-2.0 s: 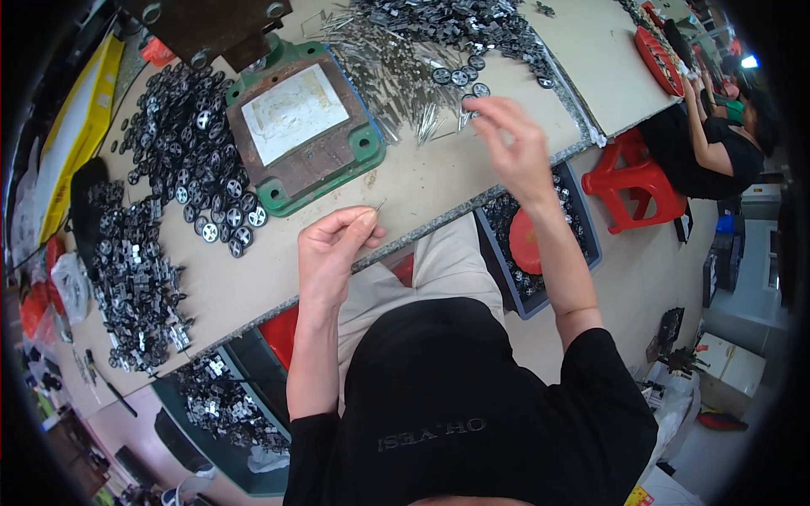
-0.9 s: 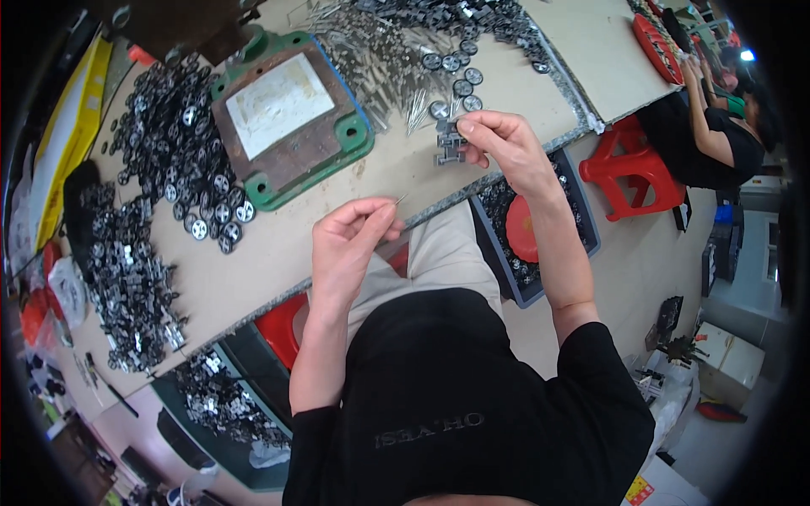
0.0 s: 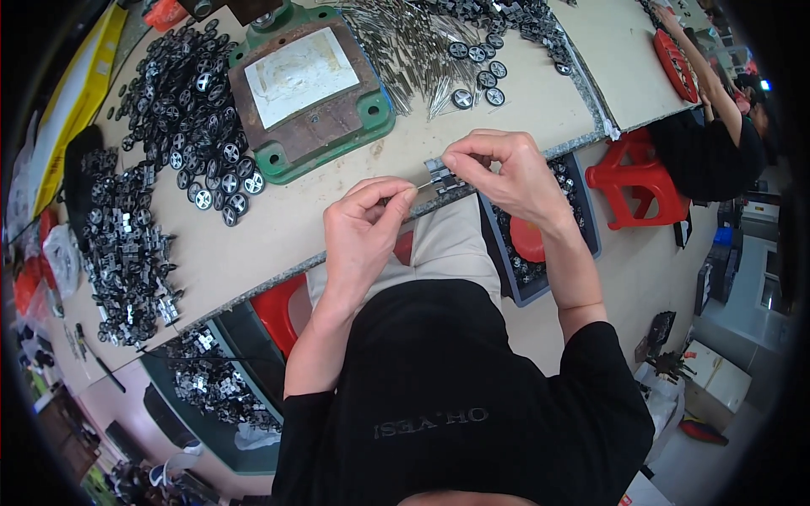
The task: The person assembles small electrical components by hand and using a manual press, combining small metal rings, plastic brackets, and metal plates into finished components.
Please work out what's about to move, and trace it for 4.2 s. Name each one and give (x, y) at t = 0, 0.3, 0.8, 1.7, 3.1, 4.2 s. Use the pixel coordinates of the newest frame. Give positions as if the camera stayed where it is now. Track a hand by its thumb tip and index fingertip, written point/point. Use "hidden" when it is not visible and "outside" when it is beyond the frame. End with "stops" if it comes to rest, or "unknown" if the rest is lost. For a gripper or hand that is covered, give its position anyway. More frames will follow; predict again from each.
grey plastic bracket: (445, 175) (438, 172) (443, 163) (415, 179) (420, 175) (274, 60)
black and silver wheel: (462, 99) (462, 99) (462, 99) (462, 99) (442, 160) (280, 48)
left hand: (408, 194)/(411, 187) (406, 194)/(409, 184) (399, 199)/(395, 164) (394, 192)/(400, 166) (409, 194)/(408, 167) (299, 64)/(283, 54)
right hand: (451, 166)/(448, 159) (444, 185)/(440, 158) (448, 172)/(443, 158) (477, 102)/(479, 83) (449, 168)/(434, 152) (413, 161)/(407, 138)

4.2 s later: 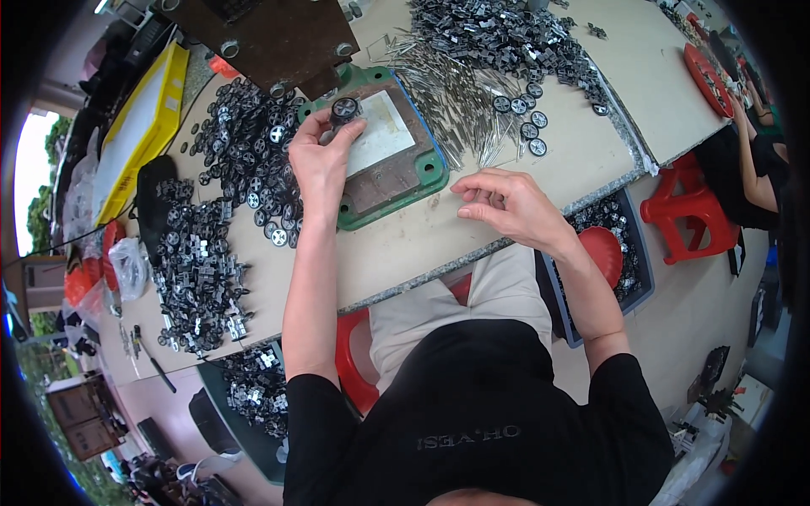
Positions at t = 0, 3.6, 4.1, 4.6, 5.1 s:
grey plastic bracket: (339, 119) (177, 221) hidden hidden hidden
black and silver wheel: (344, 109) (175, 219) hidden hidden hidden
black and silver wheel: hidden hidden (283, 232) (395, 247) (441, 220)
left hand: (362, 124)/(347, 113) (181, 235)/(167, 229) (282, 234)/(268, 229) (384, 238)/(391, 225) (436, 222)/(444, 199)
right hand: (464, 213)/(459, 191) outside (534, 163)/(530, 155) (507, 163)/(506, 157) (470, 200)/(460, 191)

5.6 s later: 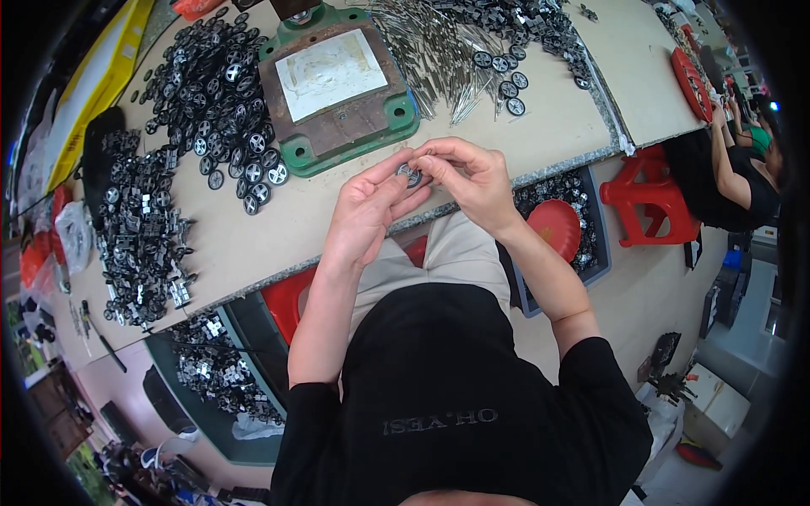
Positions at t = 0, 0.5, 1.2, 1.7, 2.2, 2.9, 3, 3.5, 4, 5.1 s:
black and silver wheel: (409, 175) (412, 173) (413, 173) (416, 173) (419, 177) (410, 180) (414, 184) stops
thin metal axle: (413, 166) (415, 170) (422, 163) (433, 157) (437, 162) (434, 171) (437, 173) (442, 174) (435, 183) (441, 176)
grey plastic bracket: hidden hidden (528, 38) (495, 99) (463, 138) (459, 152) (463, 150) (435, 176) stops
black and silver wheel: (515, 106) (515, 106) (515, 106) (515, 106) (515, 106) (515, 106) (515, 106) (515, 106) (515, 104) (464, 157)
left hand: (403, 175)/(413, 151) (405, 177)/(415, 152) (400, 174)/(414, 149) (410, 174)/(419, 150) (418, 181)/(421, 155) (415, 188)/(412, 159) (414, 190)/(412, 161) (421, 192)/(418, 164) (407, 189)/(419, 162) (416, 189)/(423, 166)
right hand: (427, 159)/(418, 151) (429, 171)/(426, 166) (529, 43)/(530, 36) (512, 103)/(505, 93) (479, 145)/(473, 130) (472, 163)/(468, 143) (472, 165)/(467, 144) (450, 188)/(439, 175) (516, 104)/(523, 95) (467, 166)/(450, 149)

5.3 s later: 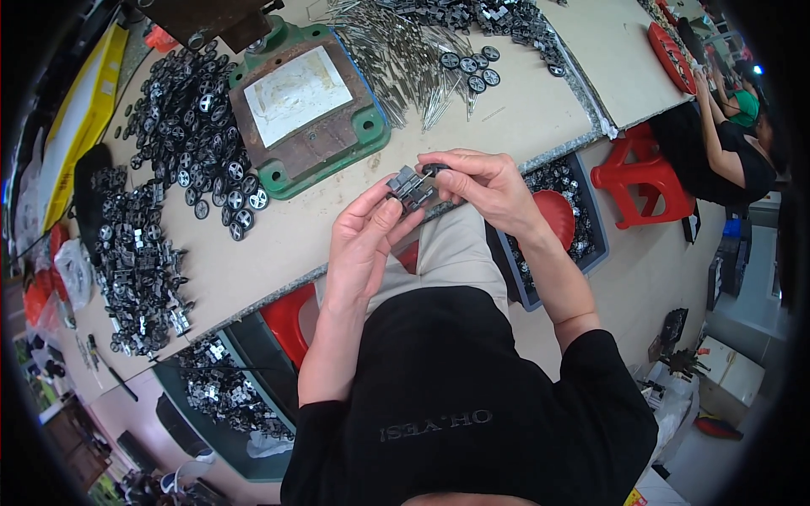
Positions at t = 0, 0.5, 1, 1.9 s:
black and silver wheel: (435, 168) (432, 171) (430, 165) (425, 184)
right hand: (442, 176)/(422, 160) (443, 183)/(425, 158) (443, 176)/(425, 154) (442, 201)/(424, 169)

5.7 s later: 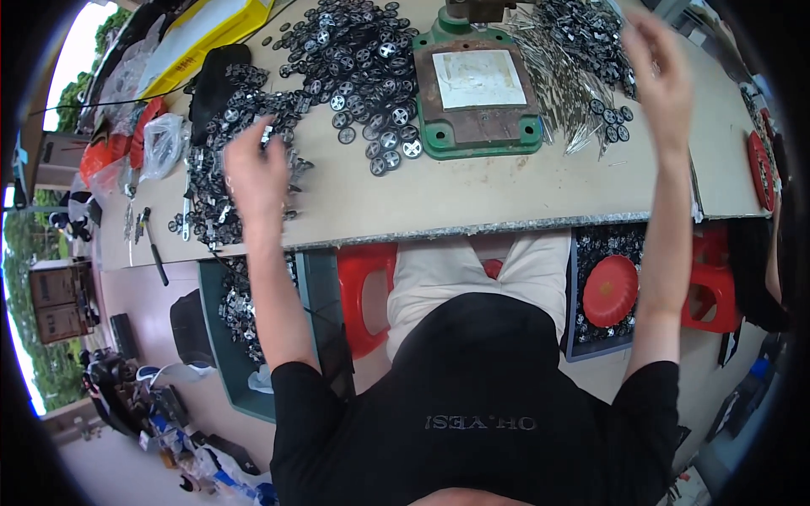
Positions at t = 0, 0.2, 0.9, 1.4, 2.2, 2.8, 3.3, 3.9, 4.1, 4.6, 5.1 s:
black and silver wheel: hidden hidden (500, 184) (510, 186) (511, 187) (530, 184) (528, 182) (534, 186) (525, 183) (525, 184) (525, 191)
thin metal axle: hidden hidden (571, 155) (533, 164) (517, 183) (537, 181) (539, 177) (552, 181) (545, 183) (547, 191) (547, 191)
grey plastic bracket: hidden hidden hidden hidden hidden hidden (639, 96) (582, 166) (578, 176) (577, 185) (577, 174)
left hand: (278, 135)/(268, 117) (347, 131)/(338, 120) (500, 183)/(508, 172) (505, 181)/(513, 168) (506, 183)/(515, 169) (520, 182)/(533, 166) (519, 177)/(533, 164) (529, 185)/(535, 170) (524, 186)/(527, 166) (526, 192)/(527, 168) (525, 193)/(527, 173)
right hand: (618, 64)/(615, 45) (606, 142)/(604, 131) (586, 163)/(590, 158) (545, 163)/(536, 157) (527, 180)/(528, 176) (548, 182)/(551, 180) (629, 90)/(638, 85) (599, 165)/(590, 148) (594, 172)/(585, 154) (587, 181)/(577, 161) (572, 193)/(577, 144)

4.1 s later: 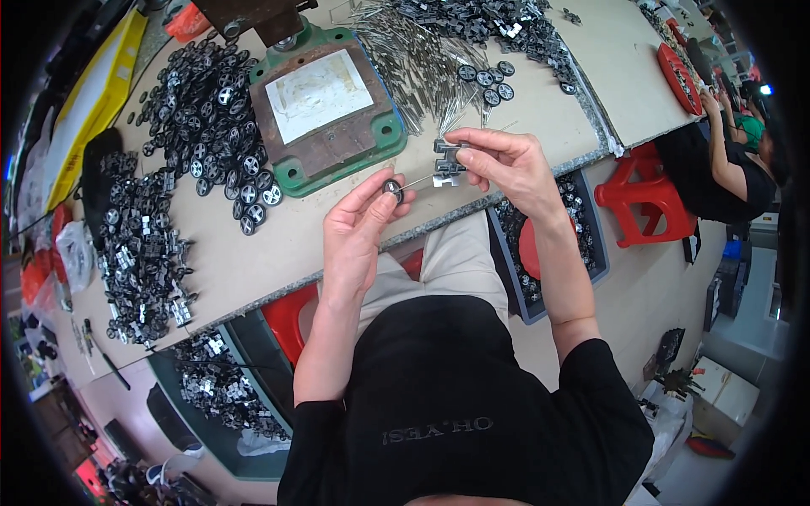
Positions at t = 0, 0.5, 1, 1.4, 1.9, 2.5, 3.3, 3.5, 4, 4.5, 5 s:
black and silver wheel: (392, 191) (392, 191) (396, 199) (411, 211) (401, 205) (403, 206) (415, 204) (401, 203) (403, 203) (400, 199) (408, 208)
thin metal axle: (415, 182) (419, 190) (420, 189) (428, 197) (422, 196) (421, 196) (440, 192) (420, 195) (426, 190) (428, 186) (434, 198)
grey plastic bracket: (449, 162) (449, 174) (444, 162) (442, 171) (444, 173) (441, 173) (429, 188) (416, 189) (421, 190) (416, 188) (430, 199)
black and silver wheel: (505, 91) (505, 91) (505, 91) (505, 91) (505, 91) (505, 91) (505, 91) (505, 91) (472, 137) (443, 169) (453, 189)
left hand: (390, 195)/(391, 170) (395, 201)/(390, 173) (394, 202)/(393, 177) (403, 212)/(411, 189) (402, 211)/(395, 187) (398, 208)/(397, 185) (410, 205)/(407, 179) (389, 202)/(398, 181) (402, 203)/(410, 184) (406, 207)/(405, 182) (409, 213)/(411, 189)
right hand: (466, 151)/(451, 134) (459, 164)/(442, 146) (445, 185)/(435, 129) (448, 187)/(432, 137) (446, 193)/(434, 143) (443, 189)/(434, 136) (448, 195)/(441, 170) (511, 107)/(509, 91) (485, 145)/(477, 128) (456, 181)/(451, 163) (463, 202)/(450, 167)

